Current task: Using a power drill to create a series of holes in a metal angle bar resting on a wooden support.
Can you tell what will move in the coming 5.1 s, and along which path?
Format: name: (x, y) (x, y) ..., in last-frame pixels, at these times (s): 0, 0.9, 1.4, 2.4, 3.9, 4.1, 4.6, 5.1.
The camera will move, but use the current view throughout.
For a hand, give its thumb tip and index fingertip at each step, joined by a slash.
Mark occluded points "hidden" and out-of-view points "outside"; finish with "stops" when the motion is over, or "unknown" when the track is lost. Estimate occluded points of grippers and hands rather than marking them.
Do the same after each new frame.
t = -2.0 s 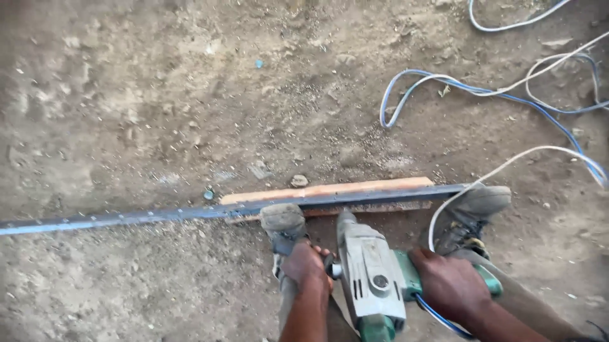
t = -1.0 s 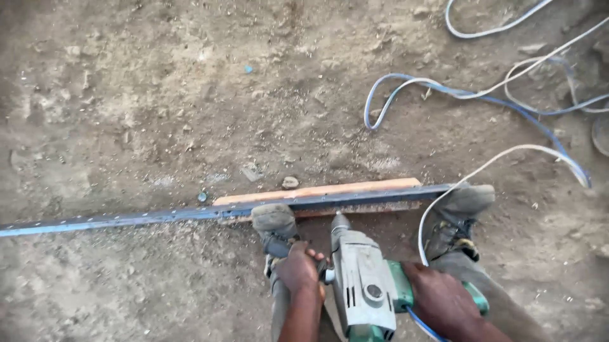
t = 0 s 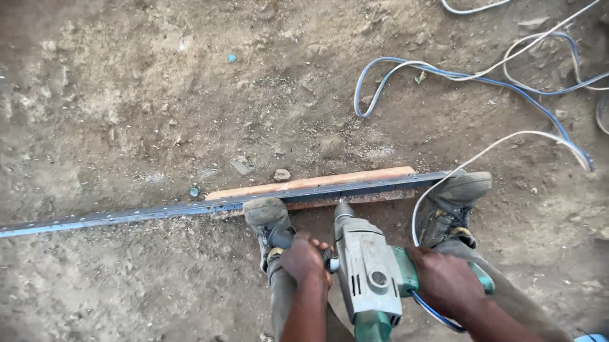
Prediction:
grey and green corded power drill: (374, 270) (379, 270) (372, 268) (374, 263) (413, 291) (433, 280) (436, 269) (433, 269)
left hand: (314, 237)/(311, 237) (310, 238)/(310, 236) (308, 242)/(308, 243) (312, 233)/(307, 229) (344, 242)/(340, 251) (367, 227)/(363, 237) (372, 220)/(371, 224) (367, 227)/(368, 231)
right hand: (414, 275)/(410, 263) (423, 268)/(413, 255) (426, 272)/(411, 254) (411, 272)/(404, 252) (472, 304)/(456, 289) (484, 294)/(474, 281) (485, 281)/(476, 272) (487, 279)/(479, 266)

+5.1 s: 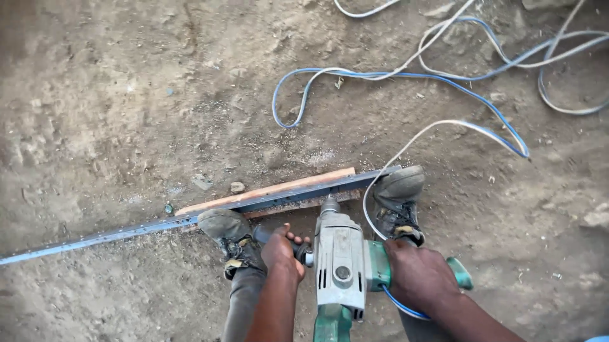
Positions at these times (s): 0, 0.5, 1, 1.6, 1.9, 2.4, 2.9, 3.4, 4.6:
grey and green corded power drill: (346, 264) (357, 263) (350, 252) (355, 251) (351, 247) (344, 251) (354, 264) (378, 258) (381, 264)
left hand: (290, 228)/(287, 231) (296, 229)/(295, 233) (288, 220)/(285, 222) (287, 220)/(283, 221) (286, 220)/(281, 221) (298, 234)/(295, 236) (298, 238)/(295, 246) (313, 230)/(311, 234) (315, 231)/(312, 231)
right hand: (395, 271)/(392, 259) (406, 262)/(402, 249) (402, 249)/(400, 239) (396, 241)/(396, 235) (397, 239)/(397, 234) (394, 238)/(391, 232) (418, 276)/(404, 256) (428, 258)/(421, 249) (428, 266)/(420, 248)

